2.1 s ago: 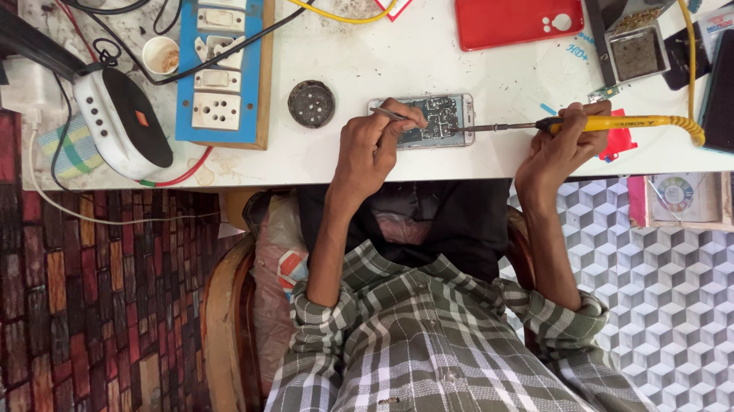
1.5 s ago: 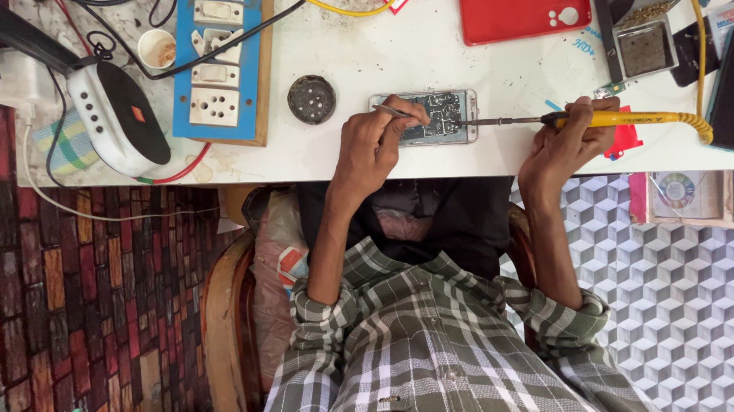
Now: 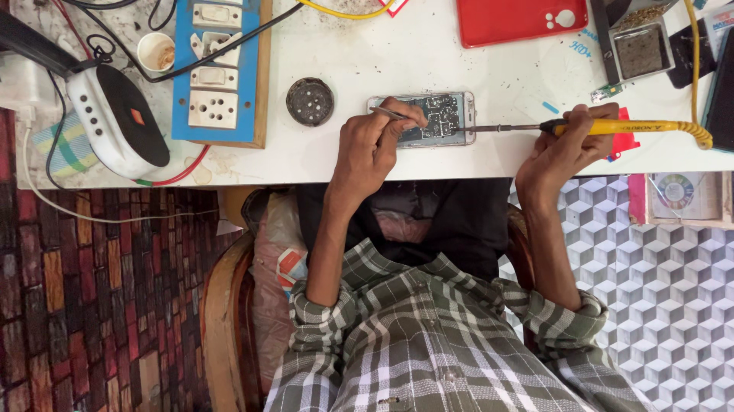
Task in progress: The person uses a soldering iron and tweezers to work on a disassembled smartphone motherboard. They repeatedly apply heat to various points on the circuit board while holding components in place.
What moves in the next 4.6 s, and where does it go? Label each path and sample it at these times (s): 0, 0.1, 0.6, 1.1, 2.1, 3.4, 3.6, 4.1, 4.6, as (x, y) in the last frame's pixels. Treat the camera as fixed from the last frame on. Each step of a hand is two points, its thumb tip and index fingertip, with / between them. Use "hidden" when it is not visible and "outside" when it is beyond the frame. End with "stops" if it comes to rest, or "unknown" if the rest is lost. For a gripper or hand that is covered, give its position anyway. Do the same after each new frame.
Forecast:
right hand: (584, 105)/(581, 124) (586, 107)/(583, 124) (580, 109)/(580, 121) (575, 101)/(569, 118) (584, 94)/(567, 115) stops

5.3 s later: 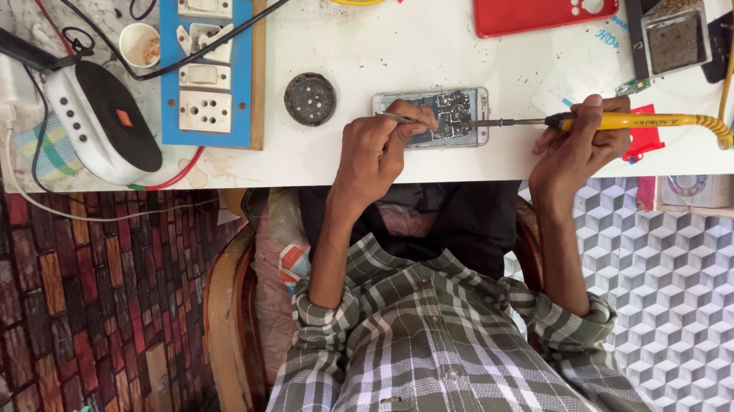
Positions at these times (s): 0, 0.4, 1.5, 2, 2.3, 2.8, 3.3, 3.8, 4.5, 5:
left hand: (410, 121)/(419, 131) (410, 120)/(419, 130) (409, 119)/(418, 129) (408, 121)/(421, 128) (411, 121)/(422, 130) (410, 122)/(415, 133) (414, 120)/(425, 124) (412, 118)/(428, 116) (409, 109)/(420, 115) (406, 112)/(416, 117)
right hand: (599, 97)/(584, 117) (600, 97)/(580, 115) (598, 96)/(577, 112) (599, 95)/(576, 112) (592, 94)/(573, 112) (587, 94)/(570, 111) (579, 98)/(561, 114) (584, 93)/(565, 111) (589, 91)/(572, 109) (583, 95)/(568, 112)

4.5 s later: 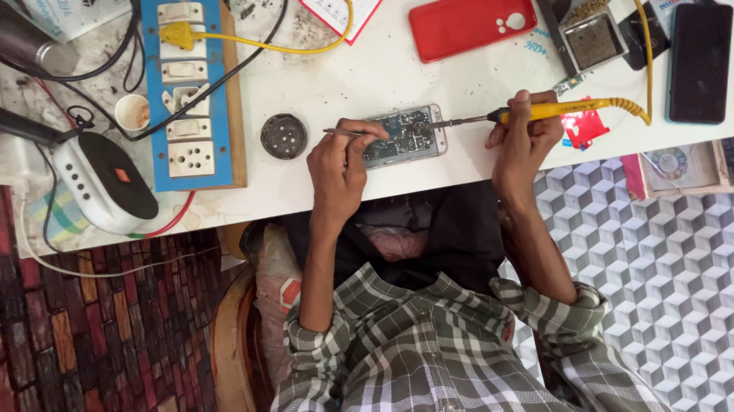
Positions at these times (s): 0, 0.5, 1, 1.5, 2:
left hand: (364, 131)/(374, 134) (362, 133)/(372, 136) (361, 133)/(368, 140) (361, 131)/(363, 145) (354, 136)/(367, 138)

